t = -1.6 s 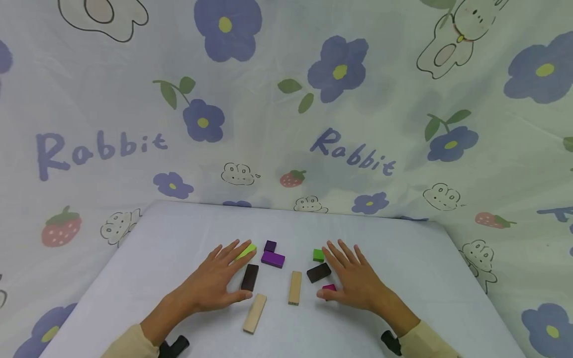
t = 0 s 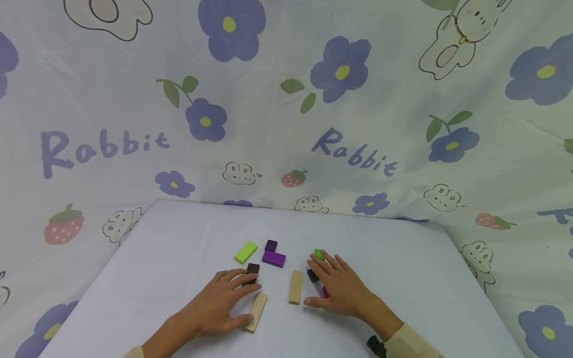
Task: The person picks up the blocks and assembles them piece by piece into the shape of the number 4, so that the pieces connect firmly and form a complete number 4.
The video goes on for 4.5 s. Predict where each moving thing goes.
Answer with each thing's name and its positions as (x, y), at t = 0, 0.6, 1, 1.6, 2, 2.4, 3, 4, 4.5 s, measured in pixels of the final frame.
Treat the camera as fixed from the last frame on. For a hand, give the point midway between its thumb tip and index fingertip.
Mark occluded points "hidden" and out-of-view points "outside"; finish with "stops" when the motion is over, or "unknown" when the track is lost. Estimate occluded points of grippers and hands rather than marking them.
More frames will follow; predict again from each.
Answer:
left hand: (247, 304) (247, 307) (248, 311) (248, 311) (249, 310) (249, 317) (249, 314) (253, 310) (254, 309)
right hand: (296, 283) (292, 285) (290, 288) (288, 290) (285, 290) (284, 290) (288, 290) (291, 296) (292, 300)

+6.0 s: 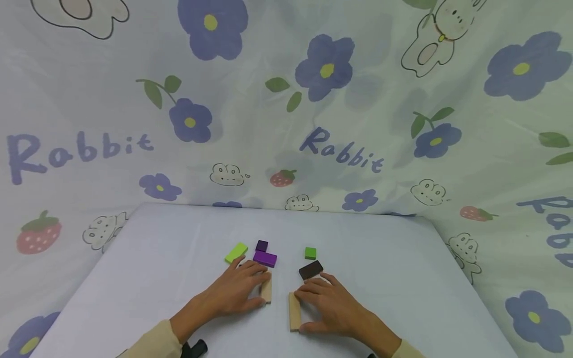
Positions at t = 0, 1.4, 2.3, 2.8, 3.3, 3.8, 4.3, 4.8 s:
long natural wood block: (266, 288) (282, 284) stops
long natural wood block: (295, 311) (289, 319) (287, 322) stops
left hand: (258, 291) (273, 288) stops
right hand: (286, 314) (280, 324) (278, 327) stops

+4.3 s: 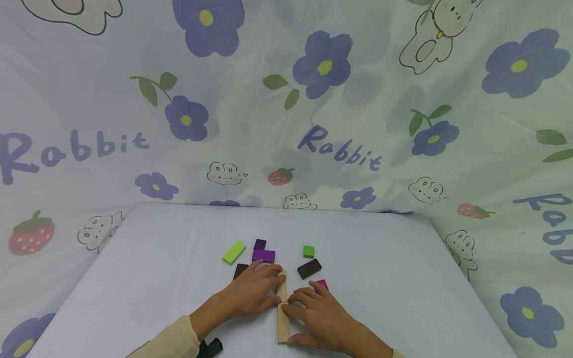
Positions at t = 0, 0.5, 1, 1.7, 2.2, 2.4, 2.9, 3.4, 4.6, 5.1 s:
left hand: (273, 290) (274, 291) (273, 292) (273, 293) (275, 298) (275, 303) stops
right hand: (273, 329) (273, 329) (272, 329) (273, 329) (286, 304) (290, 298) (302, 290) (310, 292) (310, 293) (308, 285)

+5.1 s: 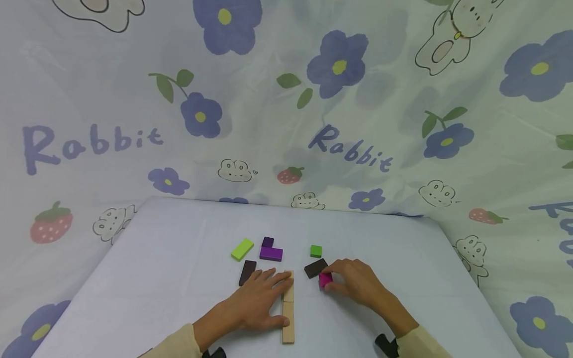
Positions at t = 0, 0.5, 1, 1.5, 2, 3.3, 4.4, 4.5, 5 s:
small magenta block: (326, 280) (319, 269) (309, 261) (298, 257) (292, 260) (287, 265) stops
right hand: (316, 284) (308, 272) (298, 264) (287, 261) (280, 263) (276, 268) (276, 269) (276, 269) (284, 257)

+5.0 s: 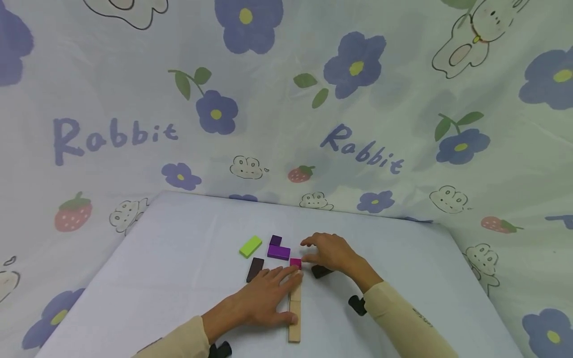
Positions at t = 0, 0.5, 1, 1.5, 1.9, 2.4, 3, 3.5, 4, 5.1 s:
dark brown rectangular block: (321, 271) (321, 271) (321, 271) (321, 271) (321, 271) (321, 271) (325, 266) (324, 266) (321, 261) (313, 262)
right hand: (292, 256) (306, 260) (312, 266) (313, 269) (311, 270) (310, 271) (311, 272) (311, 271) (309, 267) (301, 267)

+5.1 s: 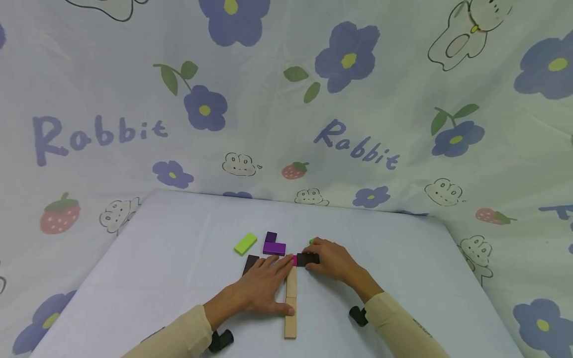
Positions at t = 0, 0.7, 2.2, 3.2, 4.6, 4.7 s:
right hand: (296, 264) (295, 265) (310, 240) (309, 243) stops

